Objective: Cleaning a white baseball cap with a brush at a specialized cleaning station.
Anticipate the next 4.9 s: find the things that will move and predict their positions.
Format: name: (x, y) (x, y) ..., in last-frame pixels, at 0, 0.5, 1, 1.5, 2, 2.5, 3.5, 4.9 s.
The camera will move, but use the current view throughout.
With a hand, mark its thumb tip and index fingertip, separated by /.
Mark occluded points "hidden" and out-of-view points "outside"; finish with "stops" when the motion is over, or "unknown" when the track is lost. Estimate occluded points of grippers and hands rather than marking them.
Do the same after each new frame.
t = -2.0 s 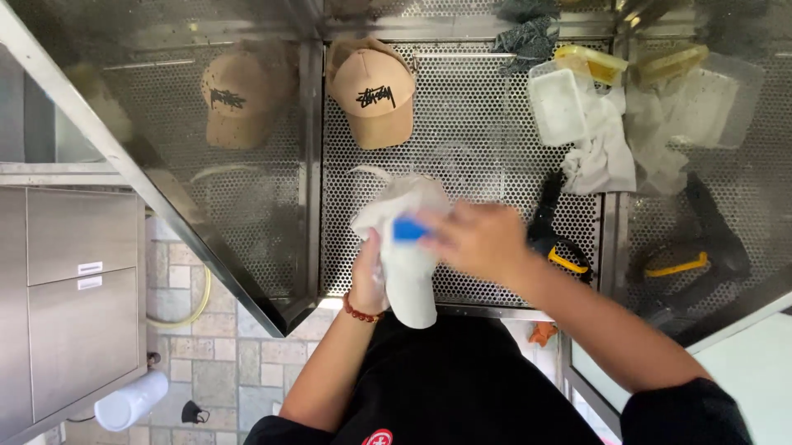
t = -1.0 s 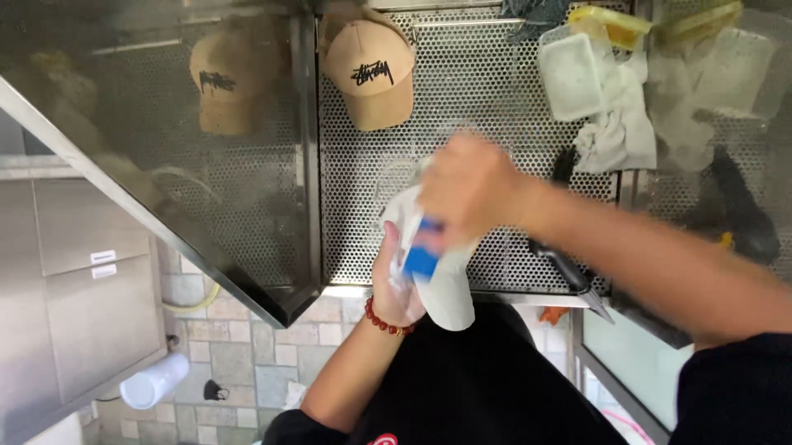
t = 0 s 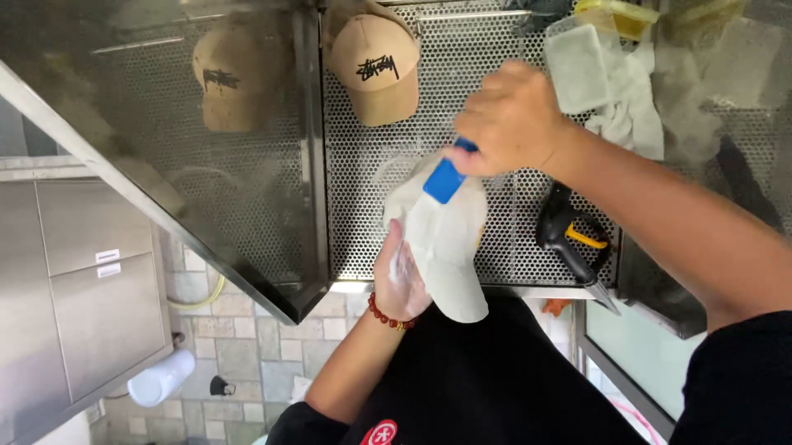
white baseball cap: (441, 235) (432, 226) (424, 216) (404, 213) (416, 227) (382, 206) (354, 206) (365, 253)
blue scrub brush with red grip: (450, 173) (483, 131) (427, 228) (430, 175) (418, 178) (488, 224) (479, 223) (400, 231)
left hand: (392, 224)/(441, 201) (381, 236)/(425, 197) (403, 258)/(432, 208) (388, 249)/(419, 207) (390, 248)/(413, 198) (372, 266)/(382, 208) (363, 227)/(370, 186) (416, 215)/(401, 190)
right hand: (458, 185)/(476, 160) (487, 101)/(527, 111) (441, 187)/(469, 183) (439, 170)/(450, 187) (433, 165)/(455, 189) (459, 253)/(469, 227) (469, 238)/(488, 223) (406, 189)/(447, 174)

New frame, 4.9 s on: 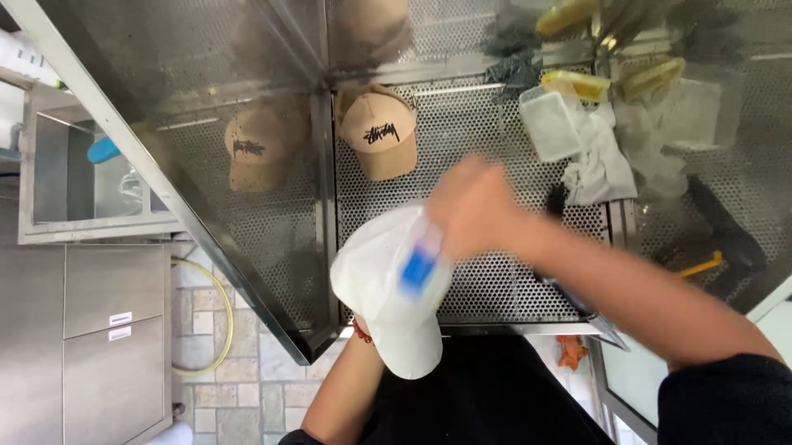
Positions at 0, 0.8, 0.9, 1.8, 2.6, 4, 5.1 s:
white baseball cap: (391, 282) (394, 284) (399, 283) (397, 251) (384, 268) (398, 246) (430, 243)
blue scrub brush with red grip: (422, 260) (414, 269) (438, 201) (402, 301) (429, 201) (501, 224) (559, 123)
left hand: (435, 246)/(421, 223) (443, 237)/(430, 216) (443, 252)/(425, 229) (386, 246)/(396, 216) (374, 253)/(388, 218) (362, 229)/(393, 209) (425, 257)/(429, 248)
right hand: (426, 223)/(461, 208) (411, 245)/(443, 235) (420, 235)/(449, 227) (408, 272)/(432, 262) (438, 223)/(435, 181) (465, 252)/(487, 250) (549, 147)/(567, 142)

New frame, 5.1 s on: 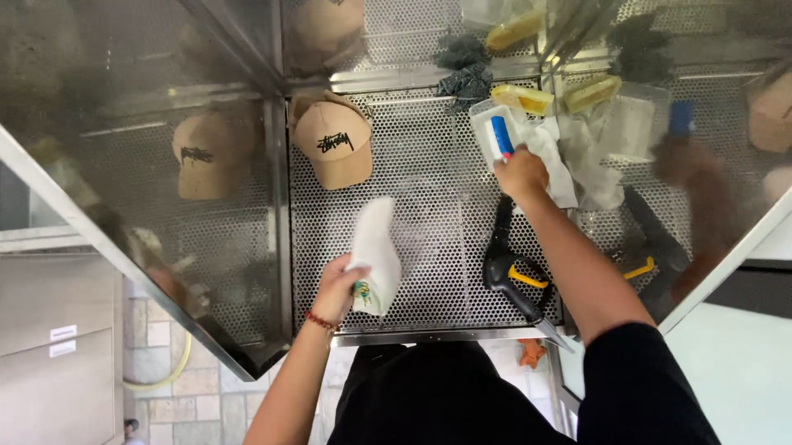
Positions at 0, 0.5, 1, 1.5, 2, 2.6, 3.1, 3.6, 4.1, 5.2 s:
white baseball cap: (375, 257) (361, 272) (350, 242) (330, 218) (335, 223) (343, 232) (343, 235) (349, 238) (349, 240) (367, 249)
blue scrub brush with red grip: (501, 138) (501, 101) (395, 216) (358, 245) (386, 231) (402, 232) (376, 272) (378, 257) (367, 274) (368, 224)
left hand: (370, 271)/(375, 262) (339, 279)/(353, 269) (342, 256)/(352, 235) (315, 247)/(351, 214) (316, 251)/(359, 223) (312, 254)/(356, 223) (316, 260)/(366, 231) (310, 255)/(360, 223) (320, 255)/(372, 230) (352, 297)/(361, 281)
right hand: (493, 161)/(510, 156) (496, 117)/(518, 122) (408, 216)/(406, 187) (367, 261)/(368, 227) (380, 270)/(386, 237) (413, 250)/(410, 213) (395, 222)/(405, 207) (396, 223)/(409, 207) (397, 225)/(417, 208) (368, 223)/(388, 201)

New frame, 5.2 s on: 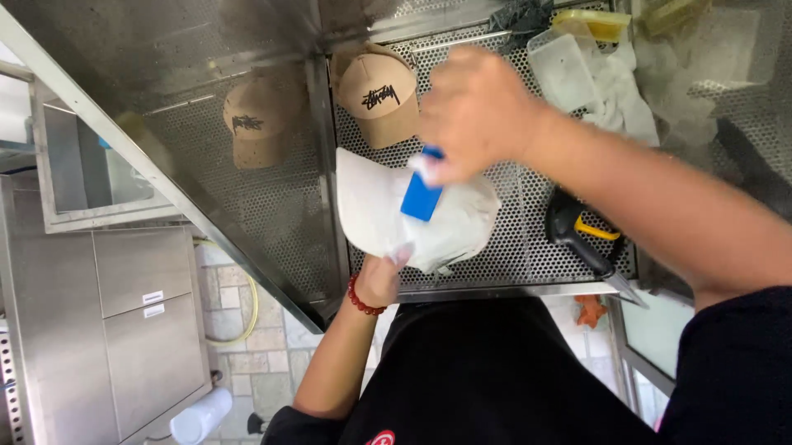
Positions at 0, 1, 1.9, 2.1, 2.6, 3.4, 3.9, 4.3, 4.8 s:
white baseball cap: (417, 215) (392, 197) (387, 200) (400, 200) (408, 208) (393, 205) (392, 197) (393, 203) (407, 219)
blue scrub brush with red grip: (426, 185) (427, 217) (476, 170) (430, 236) (451, 213) (456, 190) (441, 214) (446, 196) (460, 192)
left hand: (404, 265)/(412, 249) (370, 216)/(414, 186) (342, 236)/(396, 193) (369, 218)/(412, 180) (364, 218)/(417, 179) (369, 226)/(410, 180) (382, 231)/(415, 191) (382, 225)/(413, 191) (371, 227)/(418, 192)
right hand: (425, 184)/(447, 159) (455, 175)/(478, 174) (482, 145)/(519, 159) (439, 202)/(468, 198) (456, 192)/(474, 184) (451, 180)/(482, 196) (454, 203)/(452, 207) (451, 201)/(474, 217) (452, 192)/(488, 190)

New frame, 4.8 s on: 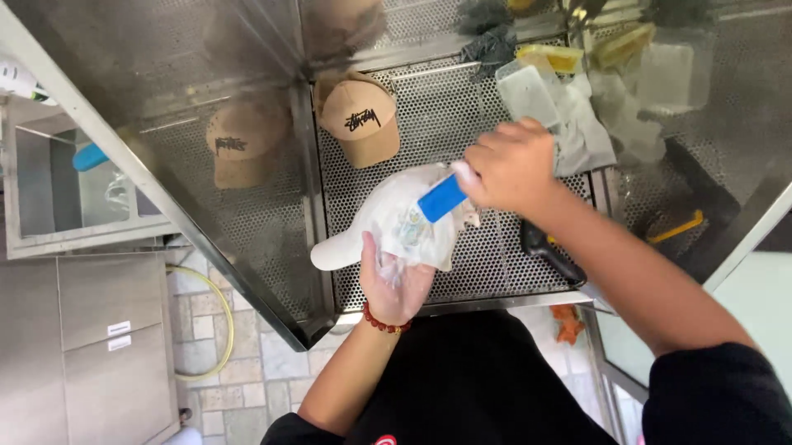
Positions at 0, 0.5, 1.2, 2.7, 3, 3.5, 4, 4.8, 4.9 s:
white baseball cap: (398, 222) (385, 215) (375, 194) (405, 213) (392, 205) (399, 208) (396, 229) (388, 240) (390, 241)
blue scrub brush with red grip: (448, 194) (428, 222) (418, 222) (408, 241) (414, 231) (442, 244) (454, 235) (441, 215) (436, 219)
left hand: (364, 231)/(408, 197) (340, 233)/(403, 193) (355, 219)/(399, 188) (389, 230)/(411, 225) (380, 226)/(408, 216) (366, 225)/(405, 212) (387, 252)/(411, 232) (413, 277)/(423, 267) (416, 280)/(422, 266)
right hand: (440, 194)/(474, 191) (442, 190)/(472, 185) (442, 198)/(467, 218) (420, 263)/(418, 236) (427, 258)/(427, 232) (444, 263)/(447, 240) (465, 233)/(489, 220) (451, 179)/(473, 183) (438, 189)/(460, 193)

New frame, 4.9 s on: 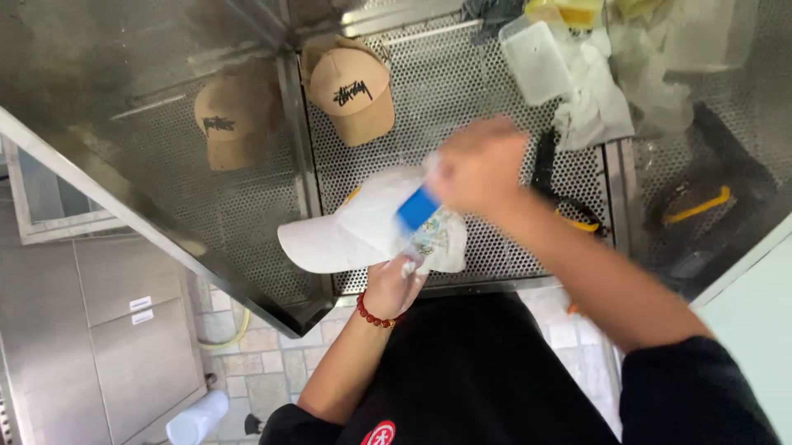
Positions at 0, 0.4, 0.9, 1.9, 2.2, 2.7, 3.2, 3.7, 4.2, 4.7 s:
white baseball cap: (381, 222) (380, 215) (381, 212) (368, 207) (364, 226) (366, 215) (365, 226) (373, 223) (372, 222) (369, 231)
blue scrub brush with red grip: (422, 205) (431, 188) (434, 176) (462, 144) (446, 154) (413, 175) (400, 188) (414, 181) (421, 172) (408, 209)
left hand: (409, 262)/(415, 248) (415, 260)/(413, 228) (410, 251)/(409, 222) (372, 275)/(378, 214) (356, 287)/(386, 203) (381, 264)/(395, 208) (371, 276)/(389, 210) (370, 271)/(389, 213) (367, 265)/(389, 211) (361, 277)/(380, 215)
right hand: (423, 172)/(447, 175) (440, 162)/(460, 164) (437, 160)/(456, 159) (478, 108)/(492, 129) (461, 106)/(473, 128) (427, 133)/(446, 143) (415, 162)/(433, 162) (421, 143)/(445, 151) (431, 135)/(452, 146) (417, 170)/(442, 171)

